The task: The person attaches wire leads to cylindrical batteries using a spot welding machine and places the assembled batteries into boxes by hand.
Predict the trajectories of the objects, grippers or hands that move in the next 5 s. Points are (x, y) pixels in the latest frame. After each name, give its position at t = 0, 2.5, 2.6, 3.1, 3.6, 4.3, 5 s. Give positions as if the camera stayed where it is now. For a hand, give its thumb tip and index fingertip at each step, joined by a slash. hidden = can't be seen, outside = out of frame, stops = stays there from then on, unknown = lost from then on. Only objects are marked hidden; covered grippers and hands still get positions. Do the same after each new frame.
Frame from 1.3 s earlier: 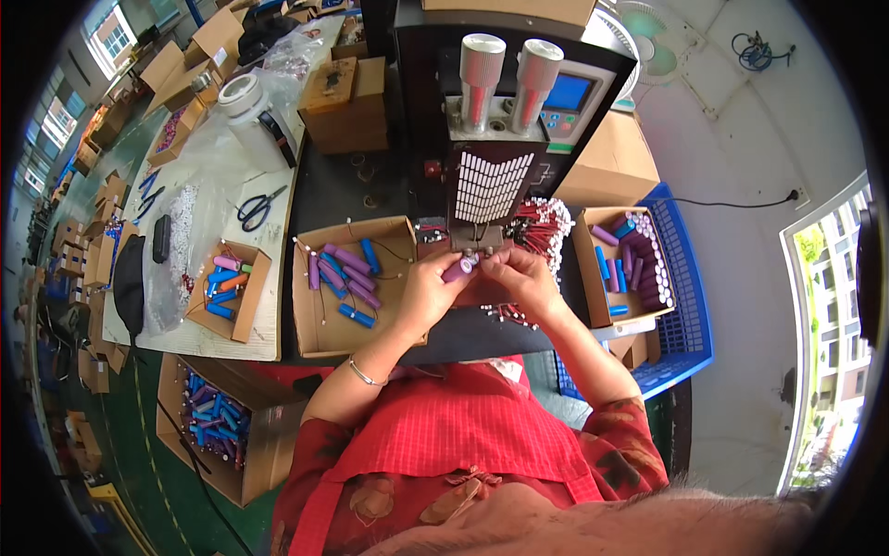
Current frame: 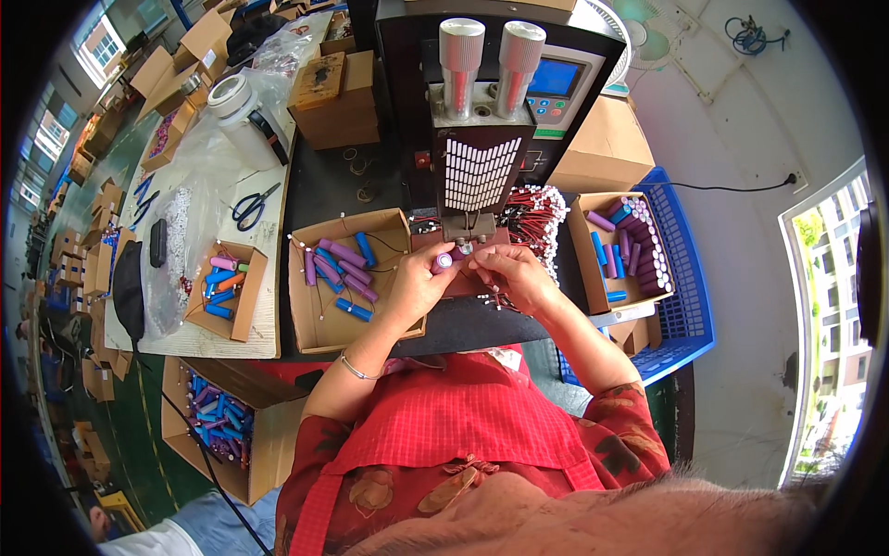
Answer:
purple cylindrical battery: (447, 259) (183, 400) (191, 392) (204, 383) (206, 385) (207, 394) (206, 404)
left hand: (453, 265)/(452, 249) (176, 351)/(171, 343) (189, 346)/(183, 341) (207, 337)/(197, 332) (210, 339)/(202, 334) (208, 348)/(199, 345) (208, 361)/(200, 359)

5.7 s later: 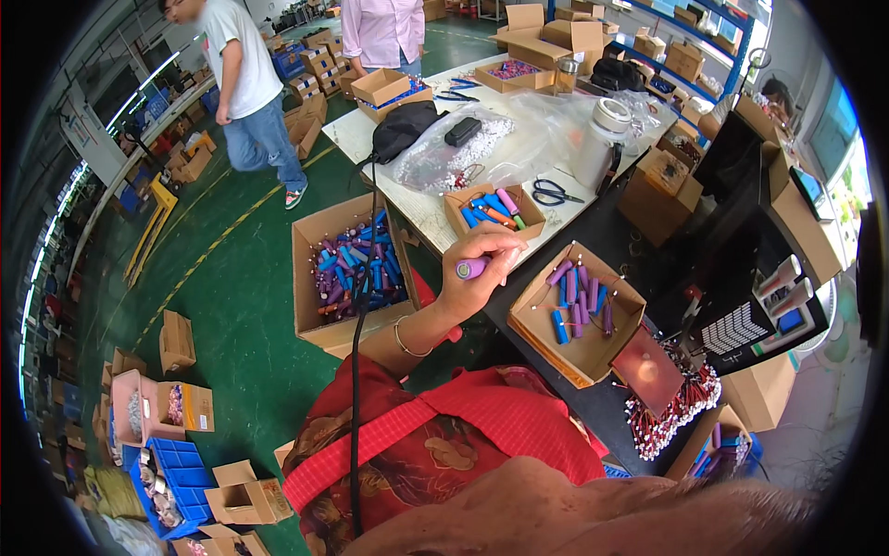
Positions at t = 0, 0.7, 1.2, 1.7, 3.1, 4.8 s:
purple cylindrical battery: (472, 267) (481, 274) (490, 277) (491, 274) (659, 270) (478, 199)
left hand: (511, 253)/(515, 248) (524, 262)/(529, 255) (529, 269)/(534, 261) (530, 266)/(537, 260) (663, 230)/(685, 185) (535, 123)/(539, 113)

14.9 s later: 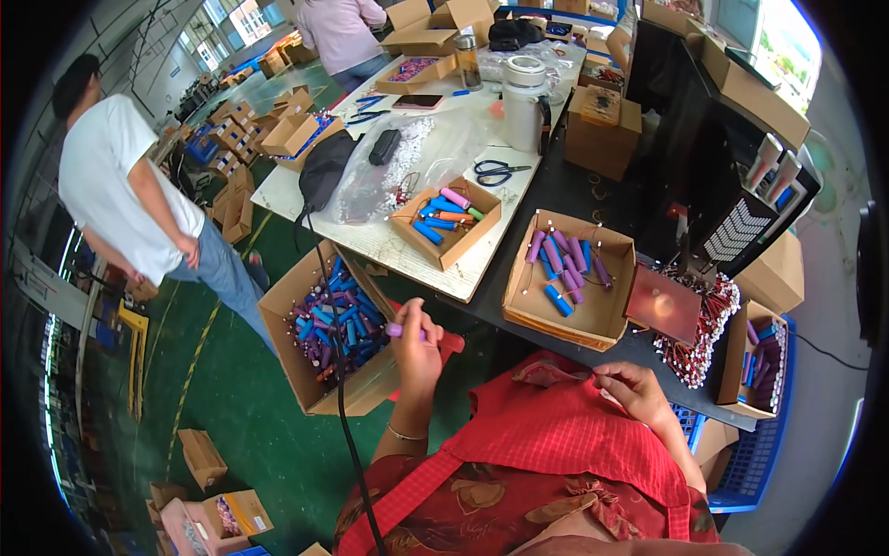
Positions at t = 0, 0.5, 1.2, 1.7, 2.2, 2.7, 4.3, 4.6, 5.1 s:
purple cylindrical battery: (401, 331) (346, 224) (326, 202) (379, 204) (525, 299) (646, 406) (657, 313) (661, 302) (665, 298)
wire lead with white connector: hidden hidden hidden hidden hidden hidden (675, 331) (681, 303) (682, 300)
small cardboard box of mixed-color batteries: (446, 220) (447, 224) (480, 185) stops
clear plastic bag of white parts: (392, 164) (395, 168) (424, 133) stops
black fabric pouch with strap: (325, 168) (325, 168) (324, 165) (365, 166) (358, 173) stops
left hand: (415, 303)/(422, 301) (354, 217)/(339, 205) (323, 202)/(307, 192) (368, 210)/(364, 207) (551, 280)/(552, 264) (649, 412)/(655, 408) (662, 324)/(665, 306) (659, 311)/(665, 299) (665, 307)/(671, 294)
right hand: (603, 380)/(597, 370) (442, 277)/(427, 243) (493, 228)/(473, 202) (485, 239)/(470, 222) (603, 378)/(598, 362) (738, 312)/(739, 313) (680, 337)/(673, 342) (685, 309)/(679, 313) (683, 304)/(675, 310)

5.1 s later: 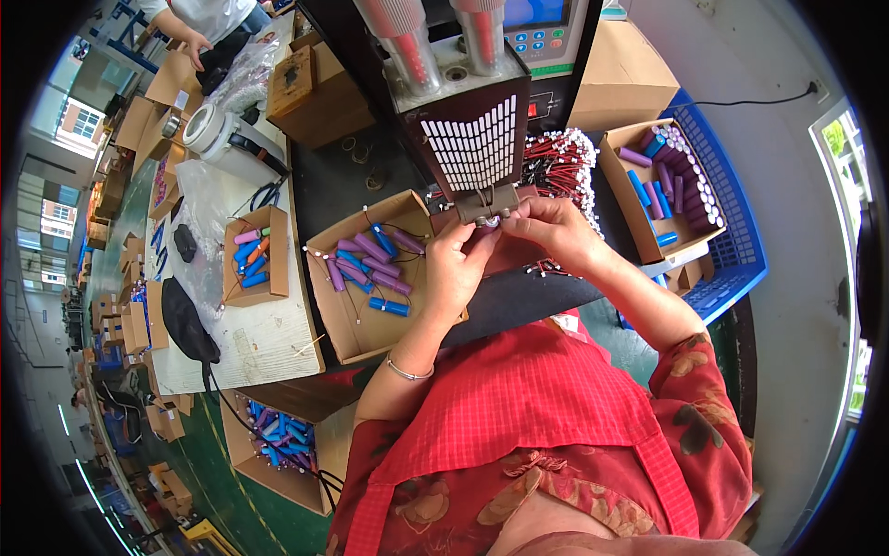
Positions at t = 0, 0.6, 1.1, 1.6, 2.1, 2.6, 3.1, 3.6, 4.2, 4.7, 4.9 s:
purple cylindrical battery: (488, 225) (471, 243) (485, 232) (486, 227) hidden hidden hidden hidden hidden hidden hidden
wire lead with white connector: (506, 217) (516, 255) (504, 231) (506, 221) hidden hidden hidden hidden hidden hidden hidden
handful of purple and blue batteries: hidden hidden hidden hidden (662, 200) (652, 199) (601, 258) (585, 290) (570, 286) (538, 315) (540, 333)
handful of purple and blue batteries: hidden hidden hidden hidden hidden hidden (655, 157) (625, 150) (602, 267) (547, 316) (551, 335)
left hand: (494, 234)/(491, 215) (476, 260)/(470, 227) (486, 247)/(484, 221) (489, 242)/(487, 220) (446, 299)/(446, 286) (546, 310)/(556, 306) (598, 247)/(603, 244) (597, 289)/(595, 279) (587, 287)/(589, 262) (559, 325)/(559, 309) (561, 350)/(558, 336)
right hand: (509, 223)/(507, 232) (525, 262)/(517, 274) (515, 241)/(504, 233) (514, 234)/(506, 227) (660, 191)/(666, 191) (654, 205)/(663, 196) (628, 272)/(625, 243) (625, 161)/(624, 154) (591, 289)/(597, 262) (579, 161)/(581, 157) (580, 169)/(584, 167)

